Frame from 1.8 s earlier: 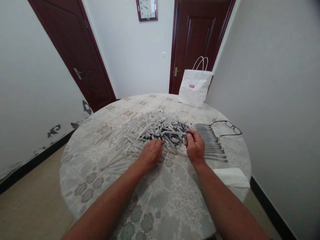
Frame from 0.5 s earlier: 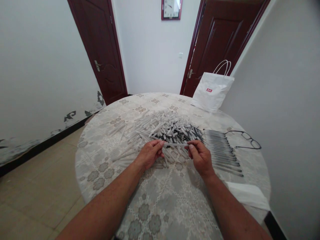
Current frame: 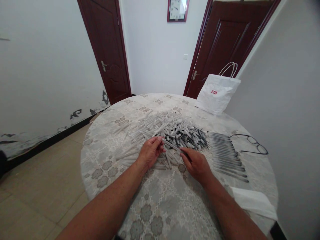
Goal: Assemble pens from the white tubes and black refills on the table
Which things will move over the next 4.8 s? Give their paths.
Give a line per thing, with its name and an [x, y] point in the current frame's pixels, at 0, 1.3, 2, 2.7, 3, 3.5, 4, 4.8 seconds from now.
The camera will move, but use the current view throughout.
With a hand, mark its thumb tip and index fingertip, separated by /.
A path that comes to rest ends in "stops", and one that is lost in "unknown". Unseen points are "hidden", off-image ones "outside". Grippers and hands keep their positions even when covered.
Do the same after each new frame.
white pen tube: [174, 147] [180, 150] [222, 139] [221, 136] hidden hidden hidden hidden
left hand: [162, 138]/[164, 139] [171, 146]/[171, 146] [180, 165]/[182, 167] [180, 166]/[182, 168] [180, 167]/[182, 170] [181, 167]/[182, 169] [181, 165]/[183, 166] [181, 164]/[183, 165]
right hand: [182, 155]/[179, 150] [190, 156]/[188, 155] [231, 143]/[231, 144] [231, 139]/[228, 140] [208, 148]/[208, 148] [198, 162]/[199, 162] [195, 159]/[195, 160] [186, 155]/[190, 157]

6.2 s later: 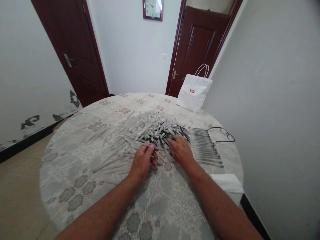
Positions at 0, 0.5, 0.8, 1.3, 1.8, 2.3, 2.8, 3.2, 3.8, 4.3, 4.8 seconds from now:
black pen refill: hidden [170, 145] [168, 146] [167, 147] [171, 144] [172, 142] [170, 142] [164, 148] hidden hidden hidden
left hand: [154, 145]/[156, 148] [154, 146]/[157, 150] [157, 147]/[160, 149] [157, 149]/[160, 154] [156, 146]/[158, 149] [151, 144]/[151, 144] [150, 143]/[151, 143] [155, 146]/[156, 145] [151, 144]/[153, 145] stops
right hand: [172, 145]/[168, 140] [171, 146]/[172, 147] [171, 150]/[173, 152] [169, 148]/[167, 149] [180, 140]/[180, 141] [185, 137]/[185, 139] [183, 139]/[183, 140] [171, 149]/[168, 147] [173, 146]/[172, 146] [171, 155]/[169, 157] [172, 154]/[171, 156]

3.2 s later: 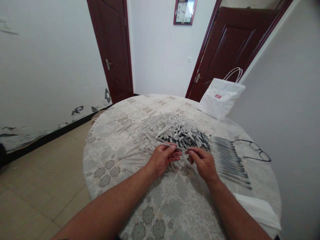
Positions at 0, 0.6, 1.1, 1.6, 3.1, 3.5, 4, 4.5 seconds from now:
right hand: [191, 152]/[188, 151] [194, 150]/[191, 150] [189, 160]/[187, 161] [191, 159]/[188, 160] [187, 154]/[186, 152] [190, 152]/[187, 159] [188, 154]/[187, 158] [188, 155]/[187, 156]

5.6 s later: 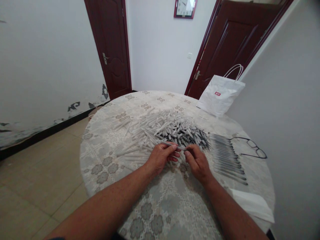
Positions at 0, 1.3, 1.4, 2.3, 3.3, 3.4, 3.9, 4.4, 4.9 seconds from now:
white pen tube: [174, 146] [174, 146] [173, 146] [198, 140] [206, 138] [207, 139] [192, 143] stops
left hand: [177, 146]/[178, 147] [178, 147]/[178, 149] [179, 148]/[179, 149] [172, 149]/[174, 147] [197, 170]/[195, 169] [195, 165]/[195, 165] [172, 141]/[172, 138] [174, 144]/[174, 140] [173, 143]/[173, 142]
right hand: [187, 153]/[186, 153] [187, 151]/[186, 157] [186, 151]/[184, 152] [211, 141]/[209, 144] [221, 140]/[217, 142] [223, 140]/[218, 142] [211, 142]/[207, 143] [208, 142]/[205, 144] [205, 142]/[202, 145]

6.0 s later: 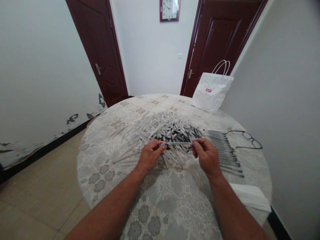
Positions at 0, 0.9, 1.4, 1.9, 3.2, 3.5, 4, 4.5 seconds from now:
white pen tube: [179, 143] [173, 148] [171, 149] [168, 146] [217, 137] [215, 137] [217, 136] [217, 134]
left hand: [167, 147]/[167, 144] [159, 141]/[163, 140] [157, 140]/[161, 143] [161, 140]/[161, 142] [179, 169]/[180, 171] stops
right hand: [195, 143]/[194, 143] [182, 152]/[178, 150] [179, 154]/[176, 151] [179, 146]/[178, 153] [226, 141]/[225, 141] [223, 141]/[222, 140] [224, 139]/[222, 138] [221, 137]/[220, 138]

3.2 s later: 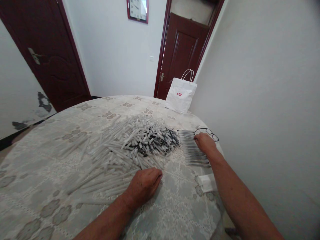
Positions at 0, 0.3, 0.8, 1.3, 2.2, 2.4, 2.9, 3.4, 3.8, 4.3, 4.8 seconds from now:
white pen tube: hidden hidden hidden hidden hidden hidden [155, 153] [144, 153] [136, 152] [137, 153] [145, 155]
black pen refill: hidden hidden hidden hidden hidden hidden hidden hidden hidden [162, 151] [161, 158]
left hand: [159, 177]/[160, 180] [159, 177]/[160, 180] [159, 177]/[160, 179] [158, 177]/[160, 179] [160, 179]/[160, 181] [160, 178]/[160, 180] [158, 174]/[159, 176] [152, 161]/[154, 156] [142, 155]/[143, 156] [142, 154]/[144, 156] [152, 161]/[154, 159]
right hand: [196, 140]/[195, 140] [194, 139]/[193, 139] [194, 138]/[193, 137] [192, 136]/[191, 137] [166, 153]/[167, 153] [157, 160]/[160, 159] [161, 154]/[161, 154] [157, 158]/[157, 154] [159, 152]/[158, 150] [161, 151]/[160, 151] [169, 152]/[169, 159]

